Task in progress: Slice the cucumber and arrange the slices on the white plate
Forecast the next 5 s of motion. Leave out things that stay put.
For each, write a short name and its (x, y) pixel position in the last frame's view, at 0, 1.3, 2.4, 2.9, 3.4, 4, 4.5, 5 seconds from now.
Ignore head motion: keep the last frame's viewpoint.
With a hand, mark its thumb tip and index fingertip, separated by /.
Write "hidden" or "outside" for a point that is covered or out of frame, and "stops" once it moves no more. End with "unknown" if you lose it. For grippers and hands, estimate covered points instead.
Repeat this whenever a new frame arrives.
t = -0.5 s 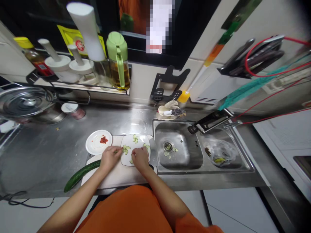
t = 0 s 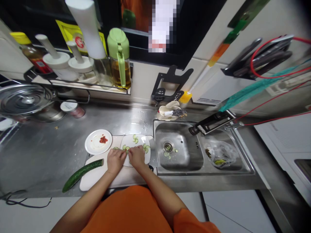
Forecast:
small red chili piece: hidden hidden (101, 139) (131, 137) (136, 140) stops
left hand: (126, 151)/(125, 153) (124, 152)/(124, 152) (100, 138)/(99, 139) (128, 137)/(129, 138) (135, 139)/(134, 141) stops
right hand: (130, 152)/(128, 152) (130, 152)/(127, 150) (134, 152)/(131, 151) (141, 147)/(139, 145) (138, 142)/(137, 140) stops

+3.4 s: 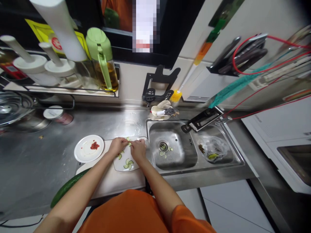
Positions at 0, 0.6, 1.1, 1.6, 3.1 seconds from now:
left hand: (128, 142)/(128, 144) (128, 141)/(128, 144) (128, 142)/(128, 143) (127, 142)/(128, 142) (93, 146)/(93, 147)
right hand: (132, 145)/(130, 143) (131, 144)/(129, 142) (132, 145)/(130, 142) (132, 145)/(130, 142) (133, 156)/(131, 153)

